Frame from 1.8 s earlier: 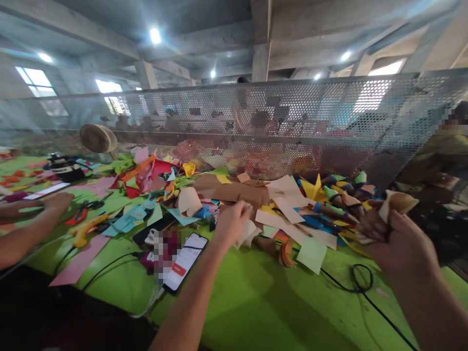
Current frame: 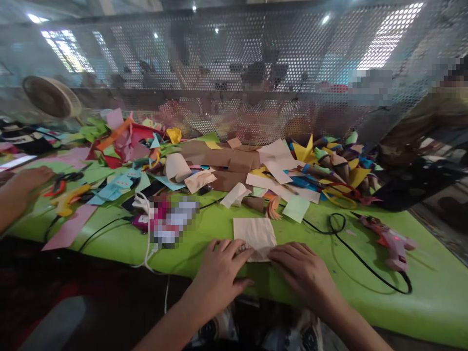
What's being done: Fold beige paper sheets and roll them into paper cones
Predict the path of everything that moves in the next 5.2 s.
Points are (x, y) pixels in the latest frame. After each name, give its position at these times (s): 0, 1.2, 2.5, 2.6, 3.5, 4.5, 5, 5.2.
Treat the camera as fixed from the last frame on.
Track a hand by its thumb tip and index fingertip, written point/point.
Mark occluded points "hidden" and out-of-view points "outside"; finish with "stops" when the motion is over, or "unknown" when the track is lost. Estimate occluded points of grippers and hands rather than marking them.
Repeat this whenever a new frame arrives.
large beige paper sheet: (254, 237) (250, 235) (251, 237) (252, 237) (250, 238) (270, 215) (273, 229) (272, 221)
brown paper cone: (255, 204) (255, 204) (255, 204) (255, 204) (255, 204) (259, 201) (248, 186) (246, 185)
left hand: (252, 279)/(256, 252) (240, 249)/(240, 250) (237, 239)/(239, 237) (233, 240)/(239, 238) (237, 236)/(237, 235) (253, 205)/(254, 199) (243, 194)/(242, 180) (244, 192)/(241, 178)
right hand: (274, 260)/(268, 259) (271, 244)/(270, 248) (267, 237)/(266, 239) (269, 238)/(265, 242) (265, 231)/(265, 236) (283, 222)/(280, 221) (288, 241)/(284, 236) unknown

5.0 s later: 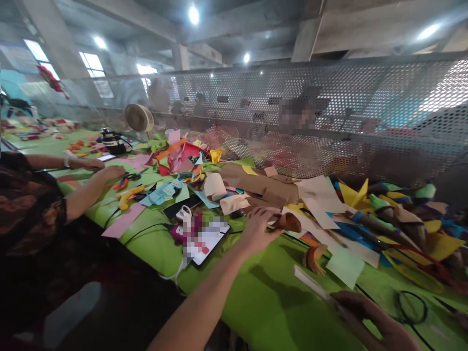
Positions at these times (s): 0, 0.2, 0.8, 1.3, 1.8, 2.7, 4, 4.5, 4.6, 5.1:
large beige paper sheet: (314, 285) (315, 274) (318, 241) (313, 241) (319, 261) (316, 239) hidden hidden hidden hidden
brown paper cone: (287, 223) (286, 222) (285, 225) (289, 233) (290, 235) (291, 244) (291, 236) (289, 238) (288, 238) (291, 236)
left hand: (281, 230)/(282, 214) (283, 230)/(282, 213) (281, 236)/(284, 223) (286, 240)/(290, 233) (291, 246)/(293, 238) (290, 256)/(295, 245) (290, 249)/(290, 242) (288, 249)/(287, 244) (289, 250)/(287, 245) (287, 245)/(287, 243)

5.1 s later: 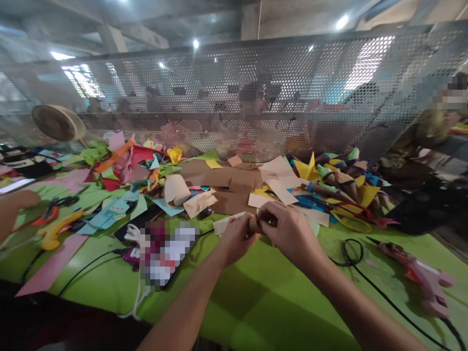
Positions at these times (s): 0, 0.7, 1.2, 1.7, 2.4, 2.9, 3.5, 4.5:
left hand: (254, 233)/(253, 231) (264, 244)/(260, 237) (264, 244)/(262, 233) (261, 239)/(259, 228) (263, 237)/(257, 226) (265, 235)/(256, 231) (265, 239)/(257, 232) (265, 239)/(262, 226)
right hand: (264, 222)/(261, 224) (270, 233)/(263, 234) (270, 228)/(269, 233) (260, 229)/(257, 235) (260, 237)/(252, 226) (261, 245)/(248, 229) (262, 243)/(252, 231) (257, 241)/(250, 228)

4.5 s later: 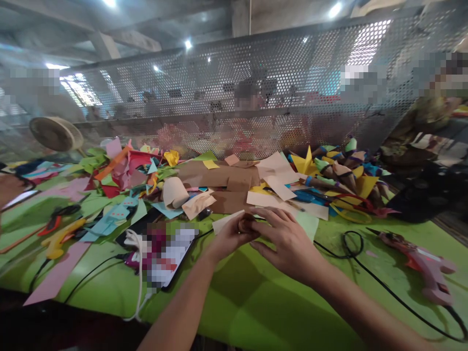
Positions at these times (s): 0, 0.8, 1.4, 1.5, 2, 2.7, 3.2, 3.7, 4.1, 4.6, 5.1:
small beige paper piece: (224, 223) (231, 225) (246, 213) (247, 215) (239, 211) (239, 212) (234, 216) (236, 220) (240, 222) hidden hidden
brown paper cone: (246, 224) (216, 207) (230, 211) (233, 212) (223, 207) (236, 215) (235, 216) (237, 220) (241, 224) (244, 226) (247, 229)
left hand: (262, 237)/(259, 224) (230, 206)/(226, 205) (244, 218)/(241, 208) (246, 220)/(243, 206) (240, 212)/(234, 205) (250, 223)/(247, 212) (250, 227)/(242, 213) (249, 227)/(244, 213) (252, 230)/(245, 227) (259, 236)/(256, 221) (259, 241)/(258, 223)
right hand: (254, 239)/(247, 226) (244, 224)/(235, 214) (255, 208)/(251, 207) (256, 210)/(248, 206) (246, 225)/(238, 200) (248, 222)/(240, 216) (240, 226)/(236, 219) (239, 227)/(237, 218) (249, 222)/(247, 226) (250, 223)/(249, 224) (252, 228)/(252, 221)

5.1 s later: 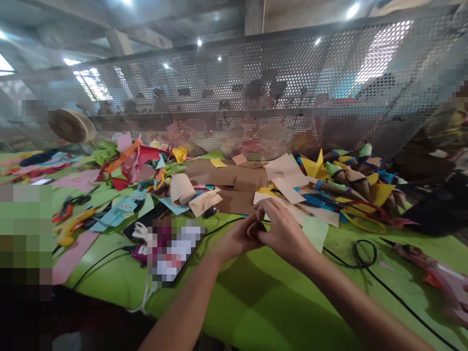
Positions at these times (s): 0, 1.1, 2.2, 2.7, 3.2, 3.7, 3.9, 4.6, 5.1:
brown paper cone: (254, 230) (251, 211) (253, 212) (247, 215) (255, 213) (248, 207) (244, 207) (232, 198) (237, 203)
left hand: (266, 243)/(266, 225) (254, 218)/(257, 205) (250, 216)/(254, 209) (249, 212)/(253, 218) (259, 223)/(261, 212) (252, 215)/(250, 218) (249, 213)/(246, 218) (238, 207)/(242, 202) (246, 212)/(248, 202)
right hand: (260, 229)/(261, 222) (253, 221)/(248, 215) (257, 224)/(249, 215) (267, 215)/(267, 202) (269, 213)/(268, 204) (344, 222)/(341, 218) (324, 216)/(319, 213) (332, 204)/(323, 197) (359, 214)/(345, 203)

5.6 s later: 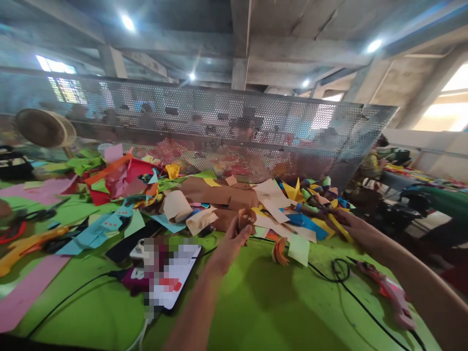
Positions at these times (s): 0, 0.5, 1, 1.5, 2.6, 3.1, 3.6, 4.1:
yellow-handled scissors: (314, 237) (285, 237) (281, 241) (280, 240) (287, 242) stops

